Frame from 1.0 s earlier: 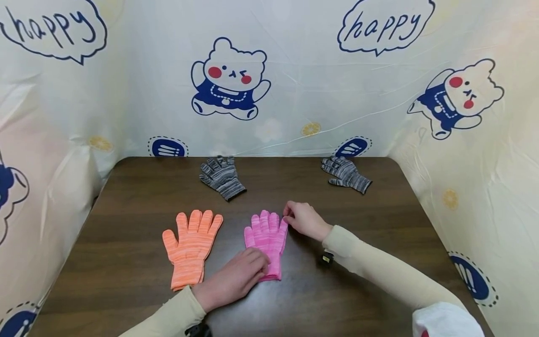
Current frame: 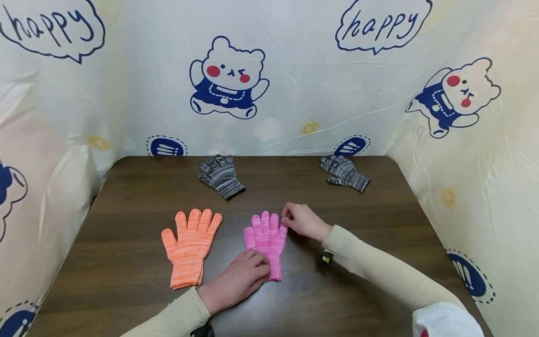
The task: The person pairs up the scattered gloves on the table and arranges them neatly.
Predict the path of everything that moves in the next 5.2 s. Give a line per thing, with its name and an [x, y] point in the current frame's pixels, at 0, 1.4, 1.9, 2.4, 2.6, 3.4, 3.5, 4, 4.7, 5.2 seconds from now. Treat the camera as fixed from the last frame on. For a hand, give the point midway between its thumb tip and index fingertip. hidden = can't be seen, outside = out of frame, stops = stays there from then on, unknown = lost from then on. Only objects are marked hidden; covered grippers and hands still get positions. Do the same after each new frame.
right hand: [275, 221] [268, 214] [256, 216] [259, 213] [261, 212] [251, 216] [248, 217] [240, 233] [234, 231] [243, 216]

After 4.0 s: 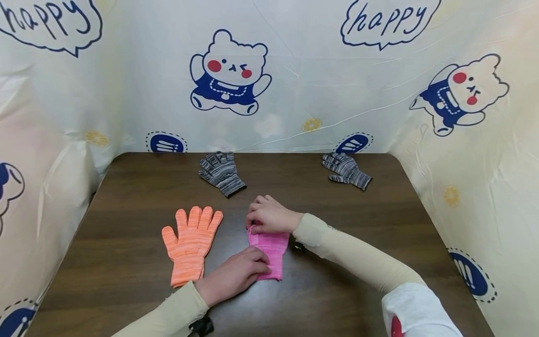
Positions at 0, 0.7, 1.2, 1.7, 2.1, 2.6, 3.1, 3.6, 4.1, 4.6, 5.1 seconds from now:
left hand: [259, 275] [261, 278] [260, 278] [263, 276] [267, 278] [270, 267] [274, 272] stops
right hand: [241, 232] [235, 229] [244, 214] [272, 216] [274, 216] [280, 221] stops

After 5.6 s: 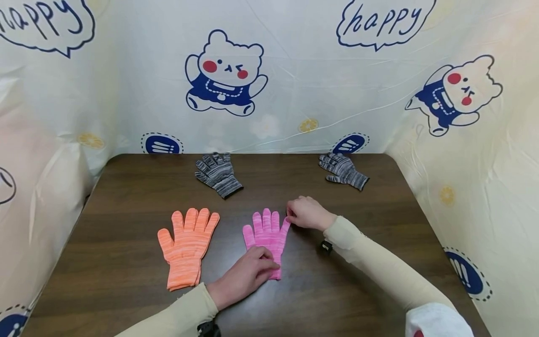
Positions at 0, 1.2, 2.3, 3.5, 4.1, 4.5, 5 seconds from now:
pair of pink knit gloves: [267, 242] [267, 242] [267, 242] [265, 242] [254, 243] [249, 243] [246, 245]
left hand: [269, 273] [269, 277] [268, 276] [268, 276] [256, 276] [250, 277] [246, 279]
right hand: [280, 218] [257, 212] [247, 212] [263, 205] [269, 207] stops

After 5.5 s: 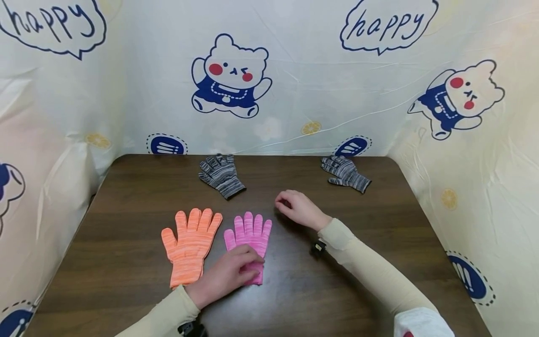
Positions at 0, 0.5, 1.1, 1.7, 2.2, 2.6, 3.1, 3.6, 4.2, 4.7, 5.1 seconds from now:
gray-black striped glove: [221, 176] [221, 176] [222, 176] [222, 178] [225, 178] [227, 177] [228, 178] [233, 181] [267, 190] [296, 215] [301, 231]
right hand: [268, 205] [251, 194] [222, 181] [221, 183] [223, 182] [227, 180] [226, 178] [233, 183] [269, 193] [296, 219] [300, 235]

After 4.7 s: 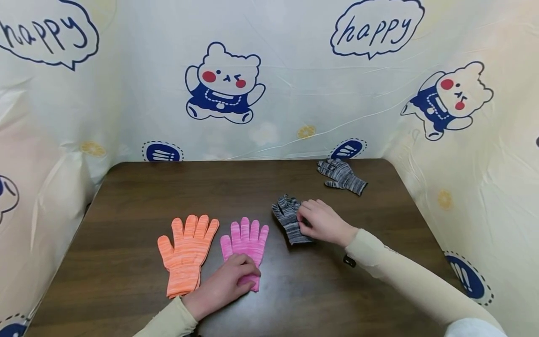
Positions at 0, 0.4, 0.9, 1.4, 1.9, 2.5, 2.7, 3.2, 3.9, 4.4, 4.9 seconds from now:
gray-black striped glove: [292, 219] [297, 234] [296, 244] stops
left hand: [249, 282] [250, 282] [248, 279] [248, 278] [248, 278] [279, 269] [288, 267] [291, 266] [291, 272] stops
right hand: [292, 222] [297, 239] [295, 250] [291, 251] [294, 246] [293, 249] [294, 249] [294, 248] [298, 237] [312, 210] [333, 185]

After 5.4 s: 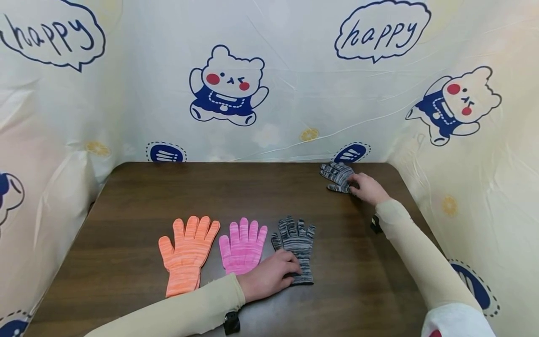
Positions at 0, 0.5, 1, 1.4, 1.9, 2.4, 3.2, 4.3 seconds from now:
gray-black striped glove: [344, 179] [346, 183] [350, 184] [350, 185] [350, 189] [347, 190] [340, 194] [320, 218]
right hand: [342, 184] [343, 187] [343, 191] [343, 191] [344, 193] [343, 192] [340, 195] [320, 219]

